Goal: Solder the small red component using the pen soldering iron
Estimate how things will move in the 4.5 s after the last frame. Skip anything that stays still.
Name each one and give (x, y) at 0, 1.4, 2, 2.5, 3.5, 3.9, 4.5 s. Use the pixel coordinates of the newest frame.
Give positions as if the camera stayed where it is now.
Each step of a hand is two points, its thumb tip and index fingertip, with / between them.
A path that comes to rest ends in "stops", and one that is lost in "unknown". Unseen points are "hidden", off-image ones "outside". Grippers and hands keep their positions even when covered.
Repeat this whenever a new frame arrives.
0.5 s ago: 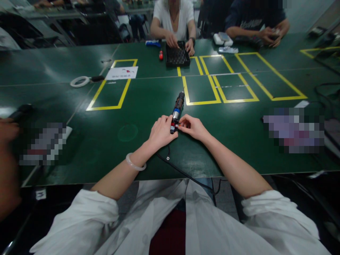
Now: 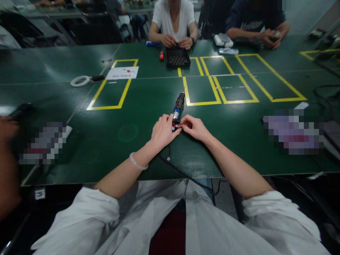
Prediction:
black corded pen tool with blue band: (177, 113) (96, 108) stops
small red component: (177, 126) (97, 120) (128, 113) (144, 117) (178, 125) stops
left hand: (179, 129)/(174, 117) (102, 119)/(90, 113) (128, 110)/(127, 109) (181, 125)/(184, 118) (180, 125)/(178, 126) (179, 125)/(178, 126) (180, 128)/(178, 124)

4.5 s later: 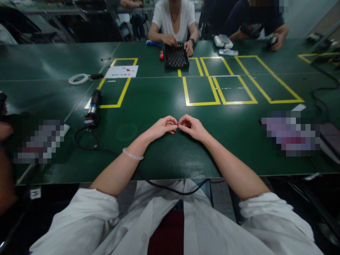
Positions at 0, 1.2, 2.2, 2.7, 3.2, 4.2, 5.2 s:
black corded pen tool with blue band: (94, 108) (94, 108) (96, 107) (138, 106) (175, 111) (179, 113) (147, 111)
small red component: (178, 125) (177, 126) (176, 127) (176, 127) (177, 125) (177, 127) (144, 124)
left hand: (179, 128)/(177, 124) (174, 129)/(175, 124) (107, 122)/(97, 118) (142, 124)/(135, 115) (172, 130)/(170, 118) (177, 132)/(175, 117) (148, 126)/(141, 115)

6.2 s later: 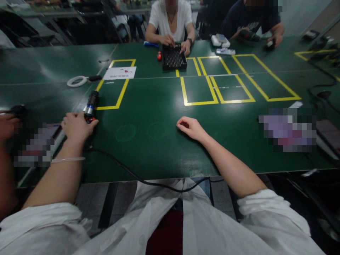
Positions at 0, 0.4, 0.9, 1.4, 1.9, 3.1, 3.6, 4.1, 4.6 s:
small red component: (92, 120) (91, 119) (112, 116) (135, 112) hidden (176, 124) stops
left hand: (97, 119)/(85, 116) (97, 120)/(85, 118) (94, 119)/(83, 117) (134, 108)/(134, 108) (179, 127)/(180, 117) (177, 127)/(175, 124) (176, 128)/(174, 124) (176, 129)/(174, 124) (175, 125)/(174, 124)
right hand: (178, 126)/(178, 128) (178, 126)/(178, 128) (178, 126)/(178, 128) (178, 127)/(178, 128) (174, 132)/(174, 127) (176, 124)/(178, 124) (176, 128)/(178, 123) stops

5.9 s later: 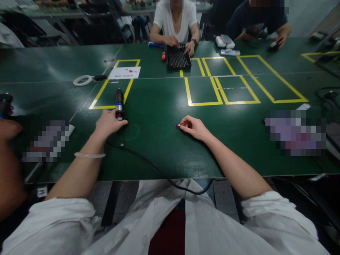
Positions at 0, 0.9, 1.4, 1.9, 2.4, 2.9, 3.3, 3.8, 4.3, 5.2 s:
black corded pen tool with blue band: hidden (184, 110) (185, 110) (185, 110) (183, 111) (144, 109) (99, 108) (93, 107) stops
small red component: (178, 127) (182, 123) (181, 125) (183, 123) (178, 124) (139, 123) (100, 120) (91, 119) (139, 113) (180, 125)
right hand: (181, 128)/(182, 126) (184, 126)/(185, 125) (184, 126)/(183, 125) (189, 124)/(186, 124) (189, 126)/(185, 126) (188, 126)/(185, 126) (187, 126)/(184, 126) (186, 127)/(184, 127) (185, 127)/(183, 127) (183, 129)/(183, 126)

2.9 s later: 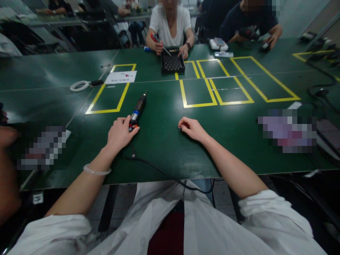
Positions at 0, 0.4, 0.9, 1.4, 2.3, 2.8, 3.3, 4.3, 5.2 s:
black corded pen tool with blue band: (137, 113) (94, 113) (88, 112) stops
small red component: (134, 127) (96, 124) (86, 124) (134, 117) (174, 127) stops
left hand: (138, 127)/(130, 117) (102, 126)/(87, 121) (90, 124)/(81, 123) (133, 113)/(132, 113) (173, 122)/(175, 121) (175, 130)/(174, 126) stops
right hand: (183, 127)/(179, 128) (181, 128)/(178, 128) (180, 128)/(178, 129) (180, 129)/(177, 129) (177, 131)/(177, 128) (178, 130)/(177, 127) (177, 130)/(176, 127) stops

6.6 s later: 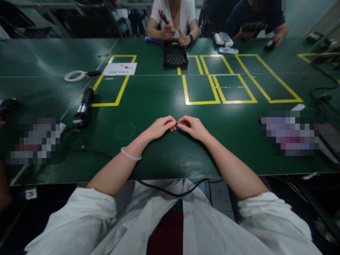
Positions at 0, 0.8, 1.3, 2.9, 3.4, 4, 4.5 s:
black corded pen tool with blue band: (84, 106) (84, 106) (84, 106) (122, 105) (171, 107) (180, 110) (181, 110)
left hand: (177, 123)/(176, 126) (177, 124)/(176, 127) (177, 127)/(177, 124) (129, 123)/(122, 114) (170, 125)/(168, 111) (176, 129)/(176, 114) (176, 129)/(177, 113)

